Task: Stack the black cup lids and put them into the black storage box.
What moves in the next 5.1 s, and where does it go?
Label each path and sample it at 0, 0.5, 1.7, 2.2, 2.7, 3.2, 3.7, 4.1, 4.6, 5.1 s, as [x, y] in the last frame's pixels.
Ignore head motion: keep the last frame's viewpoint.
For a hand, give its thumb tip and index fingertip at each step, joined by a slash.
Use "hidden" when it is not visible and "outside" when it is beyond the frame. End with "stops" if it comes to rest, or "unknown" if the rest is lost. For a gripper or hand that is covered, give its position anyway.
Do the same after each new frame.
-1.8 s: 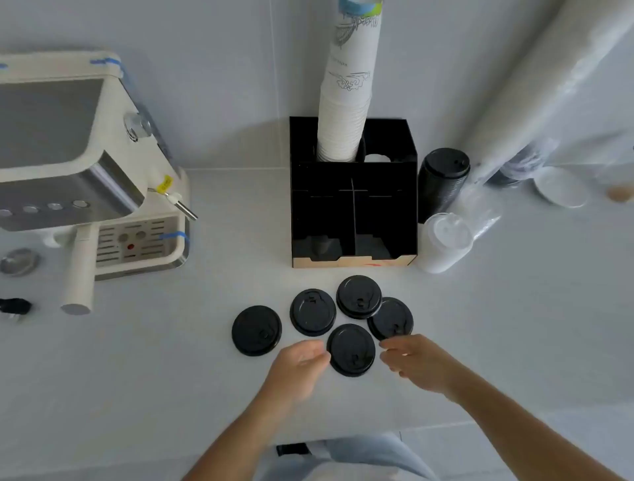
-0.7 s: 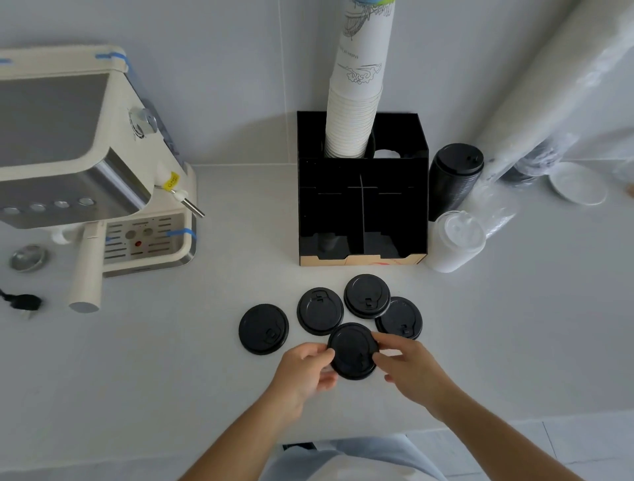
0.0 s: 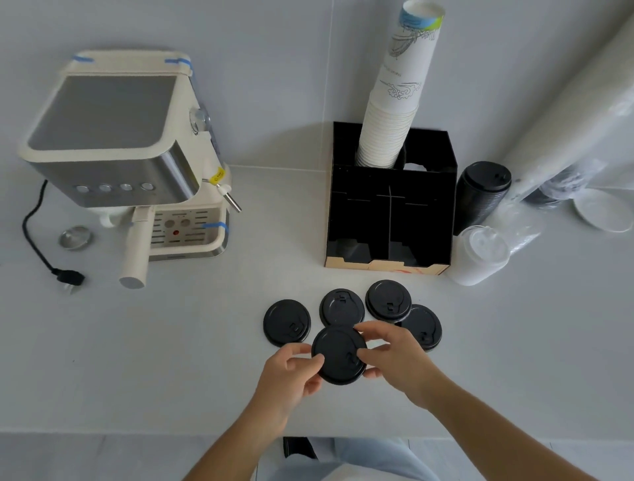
black cup lid: [339, 354] [286, 327] [282, 324] [280, 326] [296, 324] [332, 321] [343, 328] [342, 309] [332, 313] [331, 312]
left hand: [321, 358]/[315, 352] [271, 327]/[271, 321] [266, 322]/[266, 323] [262, 329]/[265, 319] [282, 328]/[275, 301] [318, 323]/[315, 313] [331, 331]/[321, 319] [328, 308]/[322, 306] [317, 312]/[320, 316] [318, 309]/[317, 313]
right hand: [361, 355]/[350, 331] [312, 325]/[303, 310] [305, 320]/[304, 315] [297, 324]/[299, 312] [311, 318]/[301, 299] [360, 295]/[356, 286] [364, 328]/[363, 312] [363, 309]/[362, 293] [351, 315]/[346, 302] [352, 313]/[349, 303]

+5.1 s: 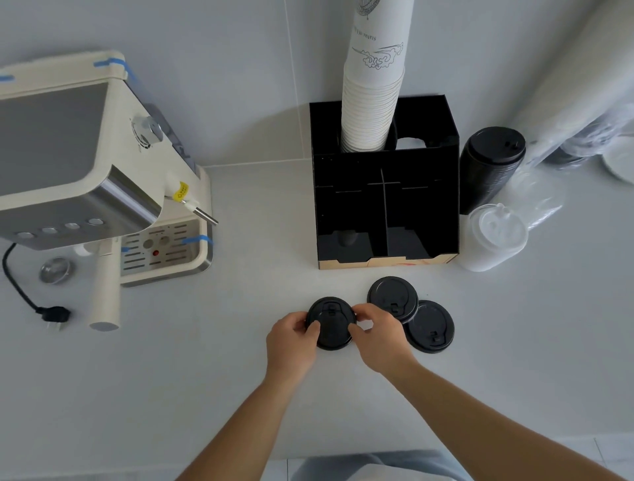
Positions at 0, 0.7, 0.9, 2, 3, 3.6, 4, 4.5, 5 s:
black cup lid: [393, 299] [393, 299] [393, 299] [393, 299] [432, 320] [425, 327] stops
left hand: [316, 321]/[316, 325] [311, 322]/[311, 321] [313, 321]/[310, 322] [397, 334]/[380, 329] [422, 315]/[412, 307] [419, 324]/[415, 315] [414, 330]/[408, 316] [410, 321]/[401, 315] [408, 312]/[400, 314]
right hand: [353, 322]/[350, 309] [350, 319]/[345, 312] [347, 320]/[344, 311] [414, 284]/[409, 276] [454, 314]/[445, 301] [444, 319]/[434, 304] [445, 322]/[434, 307] [443, 315]/[442, 322] [441, 310]/[438, 316]

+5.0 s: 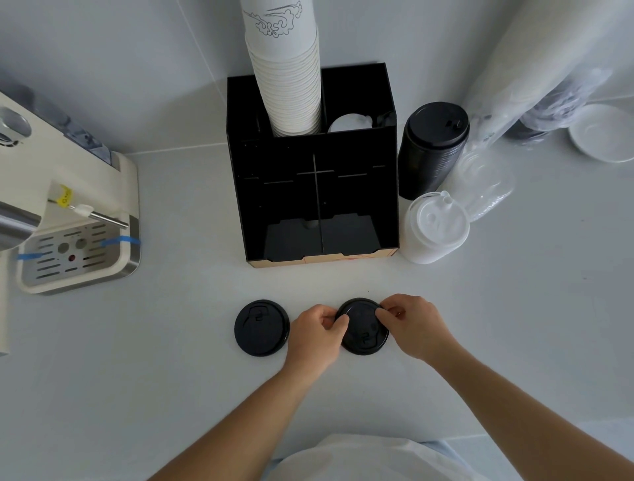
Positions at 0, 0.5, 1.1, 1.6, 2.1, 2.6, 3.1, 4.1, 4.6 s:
black cup lid: [362, 325] [361, 322] [361, 324] [362, 327] [329, 337] [267, 324] [255, 368] [259, 329] [259, 328]
left hand: [345, 313]/[339, 313] [344, 309]/[341, 312] [346, 313]/[335, 306] [343, 328]/[340, 321] [319, 329]/[314, 295] [250, 325]/[248, 309] [233, 366]/[232, 350] [240, 325]/[238, 327] [238, 326]/[236, 329]
right hand: [380, 308]/[379, 313] [379, 306]/[376, 307] [379, 306]/[378, 310] [374, 315]/[373, 307] [335, 320]/[331, 303] [278, 308]/[276, 287] [269, 369]/[268, 346] [274, 314]/[270, 309] [274, 311]/[270, 300]

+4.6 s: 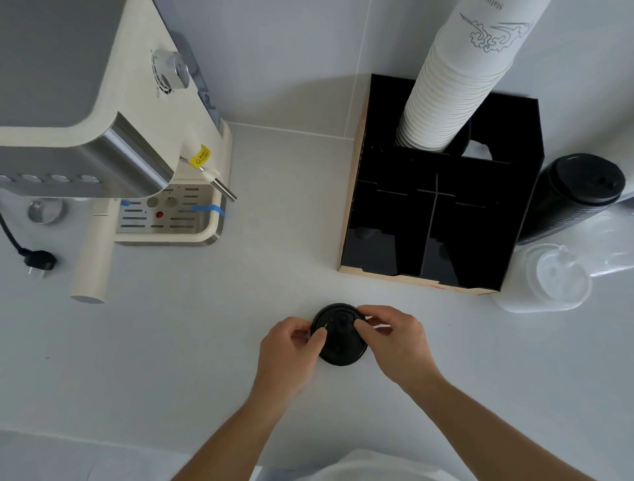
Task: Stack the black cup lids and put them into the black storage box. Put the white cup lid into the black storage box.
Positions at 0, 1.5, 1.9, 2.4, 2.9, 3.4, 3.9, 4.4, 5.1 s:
black cup lid: [340, 334] [342, 330] [365, 317] [391, 253] [383, 232] [385, 237] [385, 238] [380, 239] [380, 239]
left hand: [321, 328]/[317, 329] [327, 331]/[319, 327] [343, 324]/[339, 314] [369, 271]/[374, 252] [373, 206]/[368, 224] [375, 190]/[373, 218] [375, 191]/[373, 219] [335, 227]/[345, 234] [387, 250]/[408, 251]
right hand: [360, 321]/[357, 309] [358, 337]/[362, 326] [389, 321]/[392, 306] [417, 241]/[410, 231] [401, 179]/[397, 207] [405, 190]/[392, 218] [410, 193]/[405, 215] [484, 212]/[432, 225] outside

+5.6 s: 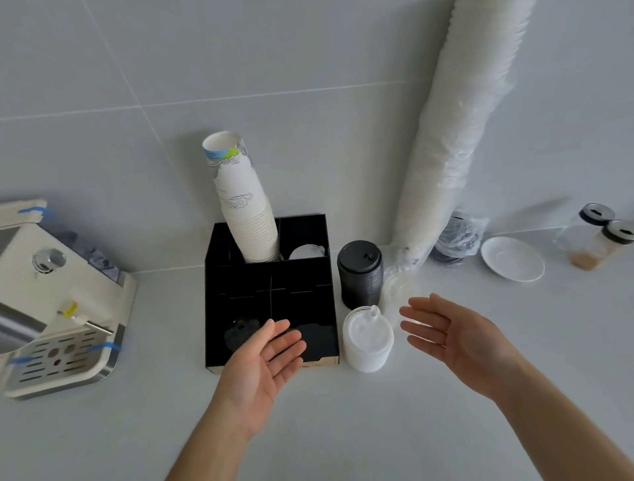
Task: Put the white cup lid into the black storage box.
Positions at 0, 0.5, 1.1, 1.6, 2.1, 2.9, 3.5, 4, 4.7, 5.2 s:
stack of white cup lids: [368, 337] [368, 337] [370, 333] [371, 344] [367, 337] [311, 248] [304, 216] [304, 220] [305, 228] [305, 236]
left hand: [274, 325]/[291, 325] [351, 348]/[341, 359] [366, 345]/[362, 344] [359, 355]/[357, 356] [360, 355]/[350, 350] [300, 253]/[290, 257] [296, 212]/[293, 223] [293, 208]/[295, 221] [294, 221]/[298, 227] [302, 236]/[285, 233]
right hand: [428, 299]/[408, 304] [403, 334]/[397, 336] [380, 329]/[374, 322] [386, 335]/[378, 329] [384, 339]/[373, 325] [326, 234]/[326, 237] [312, 189]/[309, 188] [312, 199]/[311, 201] [311, 212]/[310, 209] [314, 225]/[309, 215]

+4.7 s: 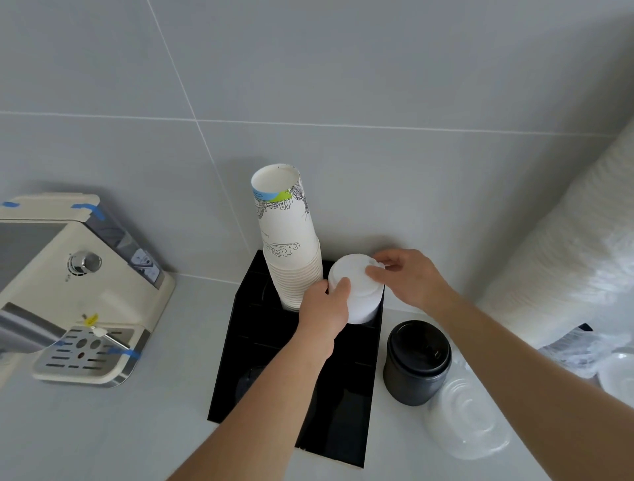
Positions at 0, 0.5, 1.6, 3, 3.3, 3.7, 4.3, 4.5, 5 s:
stack of translucent cup lids: [468, 417] [468, 417] [468, 417] [473, 421] [475, 424] [484, 445] [386, 437] [344, 425] [314, 403]
left hand: [344, 278]/[348, 285] [350, 298]/[331, 285] [349, 323]/[340, 291] [481, 428]/[467, 419] [469, 422]/[457, 418] [484, 456]/[454, 435] [374, 464]/[351, 425] [336, 455]/[323, 419] [307, 419]/[307, 418]
right hand: [368, 269]/[368, 263] [368, 286]/[365, 270] [395, 294]/[394, 270] [492, 415]/[487, 418] [496, 417]/[486, 418] [512, 445]/[493, 436] [408, 434]/[395, 419] [354, 412]/[348, 400] [317, 377]/[320, 376]

